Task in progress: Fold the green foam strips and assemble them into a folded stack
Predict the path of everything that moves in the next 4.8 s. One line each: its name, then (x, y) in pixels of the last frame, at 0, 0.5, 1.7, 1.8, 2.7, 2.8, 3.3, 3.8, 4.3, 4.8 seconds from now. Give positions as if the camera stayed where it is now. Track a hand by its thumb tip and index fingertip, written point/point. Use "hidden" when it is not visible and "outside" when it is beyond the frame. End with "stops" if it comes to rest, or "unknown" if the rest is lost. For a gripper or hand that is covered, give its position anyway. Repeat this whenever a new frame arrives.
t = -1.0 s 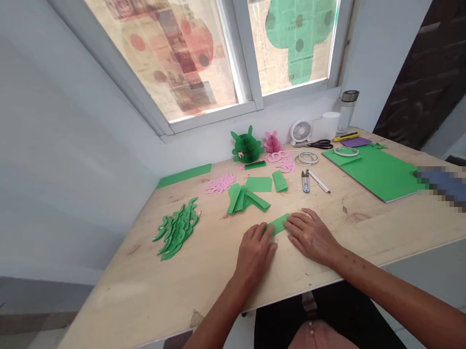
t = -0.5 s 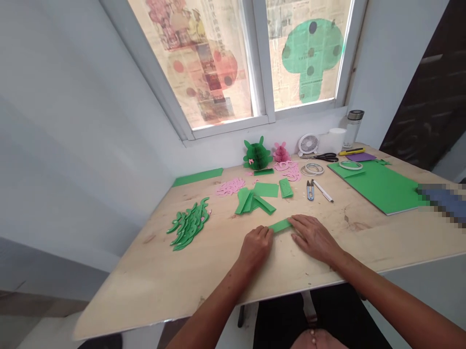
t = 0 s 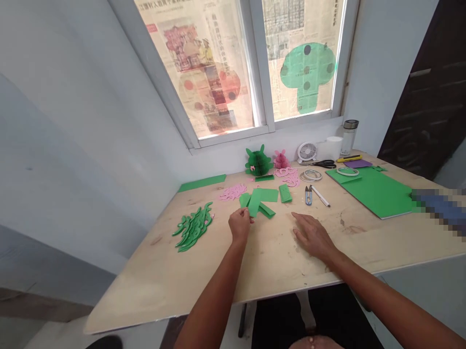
folded green foam strip: (254, 204) (254, 203) (236, 210) stops
narrow folded green foam strip: (267, 210) (268, 210) (256, 209) stops
left hand: (246, 211)/(251, 211) (266, 212)/(263, 202) (258, 221)/(259, 215) (258, 221)/(259, 215) (258, 219)/(259, 213) (259, 220)/(260, 214) (263, 201)/(265, 202) (265, 197)/(266, 195) (262, 196)/(273, 187) (265, 198)/(264, 197)

